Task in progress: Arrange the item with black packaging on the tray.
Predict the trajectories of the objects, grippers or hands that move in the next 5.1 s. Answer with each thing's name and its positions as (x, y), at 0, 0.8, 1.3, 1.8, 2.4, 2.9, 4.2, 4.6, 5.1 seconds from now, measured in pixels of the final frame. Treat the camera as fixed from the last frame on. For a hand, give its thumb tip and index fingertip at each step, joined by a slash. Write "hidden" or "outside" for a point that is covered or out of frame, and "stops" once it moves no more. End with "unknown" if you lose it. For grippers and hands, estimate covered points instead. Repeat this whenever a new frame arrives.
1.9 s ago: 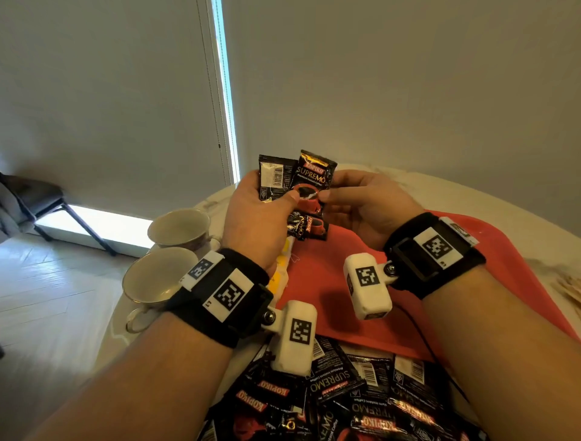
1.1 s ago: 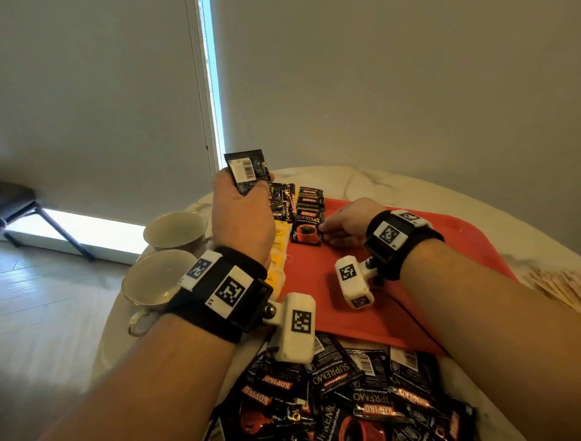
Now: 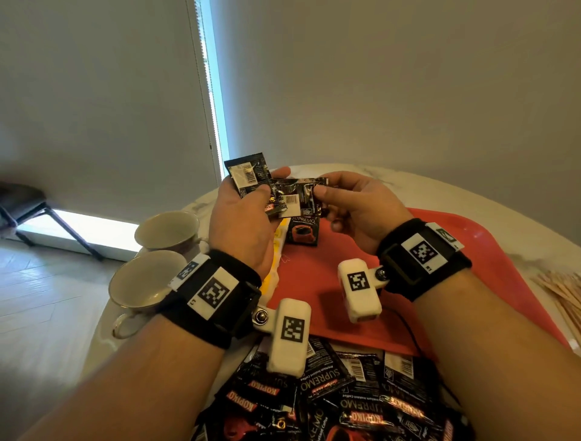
black Kopiko coffee sachet: (299, 197) (313, 198) (314, 190) (307, 182) (310, 230) (303, 236) stops
black Kopiko coffee sachet: hidden (287, 188) (277, 184) (268, 184) (248, 177) (248, 180) (319, 199) (316, 187) (320, 202)
black Kopiko coffee sachet: (249, 175) (261, 180) (260, 176) (245, 178) (225, 171) (224, 172) (279, 187) (271, 188) (248, 181)
left hand: (264, 190)/(260, 167) (294, 190)/(291, 181) (306, 193)/(292, 182) (295, 195)/(280, 182) (247, 169)/(258, 171) (248, 167)/(260, 173) (307, 197)/(299, 182) (298, 196)/(290, 185) (254, 183)/(257, 177)
right hand: (315, 192)/(318, 187) (320, 180)/(310, 166) (320, 172)/(331, 172) (322, 167)/(328, 177) (328, 230)/(327, 228) (317, 234)/(322, 237) (329, 177)/(324, 185) (326, 167)/(316, 182) (328, 214)/(330, 211)

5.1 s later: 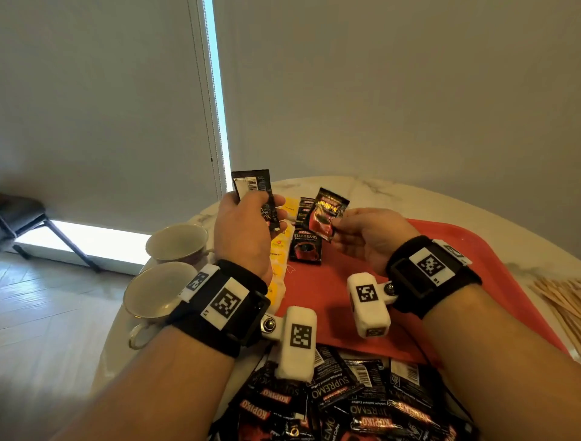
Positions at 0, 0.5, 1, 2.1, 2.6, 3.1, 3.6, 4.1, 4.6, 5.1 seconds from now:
black Kopiko coffee sachet: (326, 214) (303, 252) (300, 258) (300, 258) (300, 258) (300, 258) hidden hidden hidden hidden
black Kopiko coffee sachet: (256, 194) (257, 192) (256, 192) (306, 183) (301, 208) (319, 246) (306, 264) stops
left hand: (262, 196)/(264, 189) (259, 196)/(263, 189) (258, 196)/(262, 190) (285, 195)/(284, 180) (290, 185)/(296, 186) (274, 191)/(271, 186) (269, 191)/(268, 184) (275, 191)/(272, 184) outside/(271, 385) outside/(265, 400)
right hand: (332, 225)/(334, 222) (318, 258)/(318, 256) (332, 249)/(329, 259) (326, 198)/(336, 190) (315, 202)/(318, 205) (334, 246)/(336, 244) (322, 265)/(323, 264) (326, 250)/(330, 254) outside/(330, 372) outside/(296, 398)

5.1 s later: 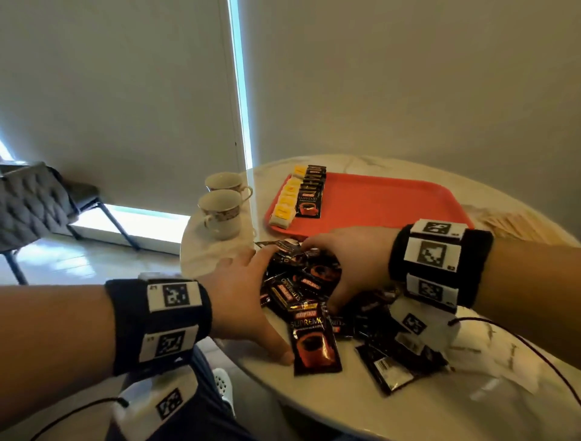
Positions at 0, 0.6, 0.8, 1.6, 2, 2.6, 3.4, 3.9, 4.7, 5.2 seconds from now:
bunch of black coffee sachets: (304, 282) (282, 283) (274, 280) (271, 271) (271, 273) (261, 215) (310, 203) (311, 203) (314, 190) (327, 177)
small bunch of black coffee sachets: hidden hidden hidden hidden hidden (255, 274) (267, 272) (282, 270) (274, 240) (293, 198)
left hand: (294, 360)/(283, 248) (264, 322)/(256, 245) (242, 308)/(248, 240) (247, 281)/(254, 259) (265, 265)/(257, 238) (255, 233)/(247, 174) (257, 304)/(286, 234) (271, 293)/(276, 251) (279, 258)/(285, 239) (301, 200)/(306, 192)
right hand: (327, 311)/(300, 249) (300, 320)/(264, 250) (286, 301)/(268, 260) (282, 286)/(262, 256) (278, 292)/(268, 258) (267, 222)/(261, 207) (307, 203)/(305, 179) (307, 202)/(306, 182) (312, 187)/(306, 176) (326, 175)/(319, 158)

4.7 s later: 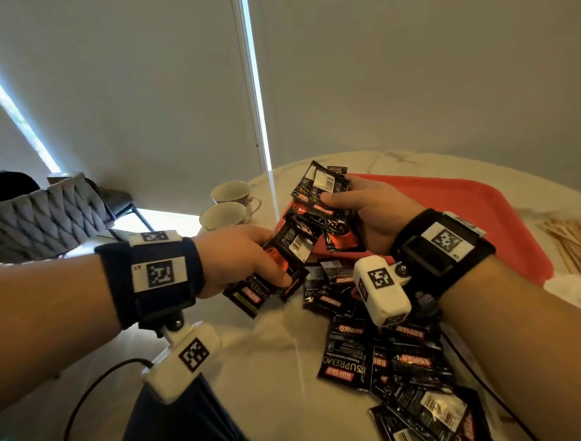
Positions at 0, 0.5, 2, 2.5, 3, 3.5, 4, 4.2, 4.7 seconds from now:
bunch of black coffee sachets: (325, 202) (341, 186) (320, 190) (319, 177) (298, 168) (302, 165) (289, 164) (281, 158) (282, 161)
small bunch of black coffee sachets: (275, 266) (299, 213) hidden hidden hidden hidden hidden hidden hidden
black Kopiko coffee sachet: hidden hidden hidden hidden (314, 149) (329, 162) (324, 161) (328, 197) (317, 215)
black Kopiko coffee sachet: hidden hidden hidden (308, 152) (285, 147) (301, 149) (286, 148) (276, 144) (274, 145)
left hand: (283, 285)/(292, 261) (309, 215)/(317, 204) (324, 189)/(335, 178) (328, 186)/(330, 171) (307, 161)/(311, 161) (322, 186)/(324, 169) (316, 178)/(313, 171) (304, 169)/(294, 161) (303, 173)/(296, 161)
right hand: (322, 200)/(315, 186) (339, 184)/(331, 164) (309, 229)/(318, 181) (327, 159)/(340, 136) (328, 173)/(330, 165) (339, 158)/(340, 151) (343, 172)/(347, 168) (345, 204)/(347, 203) (339, 220)/(338, 220)

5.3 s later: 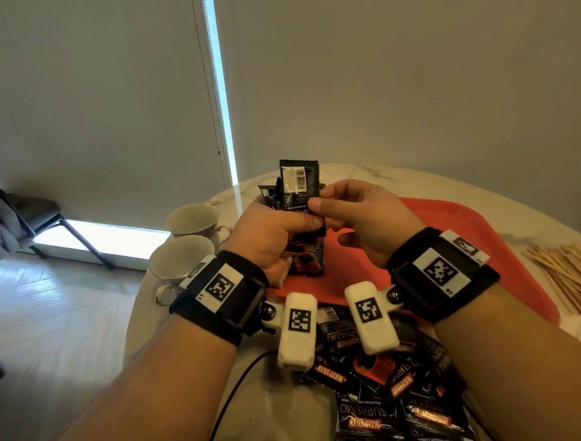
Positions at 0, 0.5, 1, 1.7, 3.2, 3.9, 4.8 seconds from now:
bunch of black coffee sachets: (283, 202) (280, 200) (273, 193) (271, 190) (274, 194) (270, 189) (250, 181)
black Kopiko coffee sachet: (300, 185) (325, 182) (308, 192) (310, 193) (304, 269) (304, 269) hidden
black Kopiko coffee sachet: hidden hidden hidden hidden (307, 197) (316, 194) (311, 261)
left hand: (322, 225)/(312, 195) (306, 209)/(299, 195) (308, 212)/(302, 193) (303, 209)/(293, 192) (306, 204)/(293, 192) (298, 208)/(291, 191) (279, 189)/(263, 176)
right hand: (310, 201)/(319, 199) (328, 200)/(331, 185) (333, 202)/(316, 194) (320, 198)/(325, 194) (315, 197)/(313, 203) (333, 179)/(327, 186) (328, 261)/(329, 256)

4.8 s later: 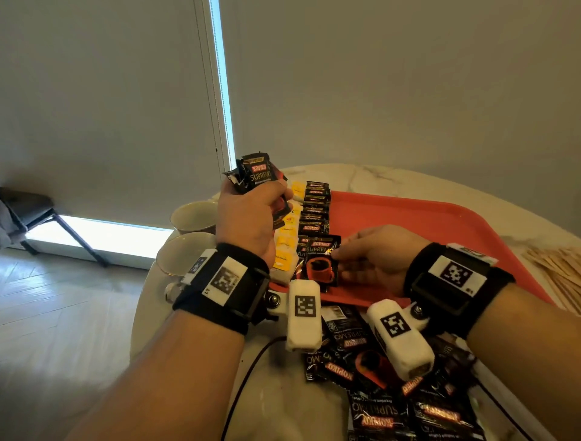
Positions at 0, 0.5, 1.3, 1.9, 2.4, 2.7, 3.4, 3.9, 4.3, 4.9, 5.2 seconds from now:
bunch of black coffee sachets: (259, 179) (259, 180) (258, 183) (265, 184) (268, 184) (269, 185) (284, 194) (286, 195) (287, 192) (270, 187) (270, 185)
black Kopiko coffee sachet: (319, 260) (312, 268) stops
black Kopiko coffee sachet: hidden hidden hidden hidden hidden hidden (307, 194) (325, 200) (329, 201) (354, 170) (351, 194)
left hand: (289, 187)/(272, 174) (287, 187)/(270, 176) (289, 188)/(271, 178) (297, 191)/(278, 178) (300, 192)/(280, 177) (295, 197)/(283, 184) (321, 196)/(307, 192) (322, 200)/(303, 191) (316, 201)/(297, 191) (286, 190)/(275, 187) (287, 189)/(274, 184)
right hand: (335, 261)/(337, 255) (331, 255)/(333, 267) (342, 251)/(338, 264) (348, 196)/(342, 205) (338, 174)/(333, 191) (336, 171)/(331, 186) (319, 193)/(320, 188) (320, 183)/(321, 187) (332, 175)/(328, 176) (357, 186)/(357, 182) (362, 202)/(364, 201)

